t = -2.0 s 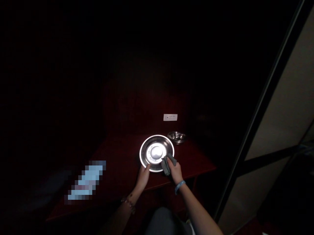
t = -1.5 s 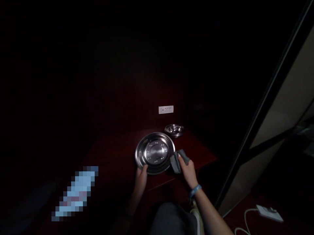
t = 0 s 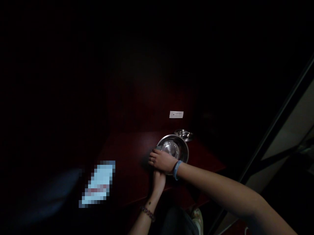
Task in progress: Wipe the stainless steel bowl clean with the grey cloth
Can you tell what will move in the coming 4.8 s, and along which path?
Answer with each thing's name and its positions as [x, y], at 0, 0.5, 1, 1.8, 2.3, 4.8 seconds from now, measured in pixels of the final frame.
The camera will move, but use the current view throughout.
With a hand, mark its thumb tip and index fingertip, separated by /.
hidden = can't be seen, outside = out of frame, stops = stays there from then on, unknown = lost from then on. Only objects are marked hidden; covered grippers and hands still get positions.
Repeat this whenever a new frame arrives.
large stainless steel bowl: [172, 151] [166, 153] [163, 151] [165, 151] [162, 151] [155, 153]
grey cloth: [156, 151] [177, 152] [196, 152] [175, 156] [185, 154] [186, 157]
left hand: [165, 167]/[167, 166] [160, 163]/[161, 159] [159, 163]/[158, 159] [162, 165]/[162, 161] [158, 163]/[159, 160] [157, 163]/[157, 161]
right hand: [152, 164]/[152, 164] [178, 157]/[172, 147] [196, 155]/[197, 146] [178, 153]/[176, 149] [185, 150]/[188, 157] unknown

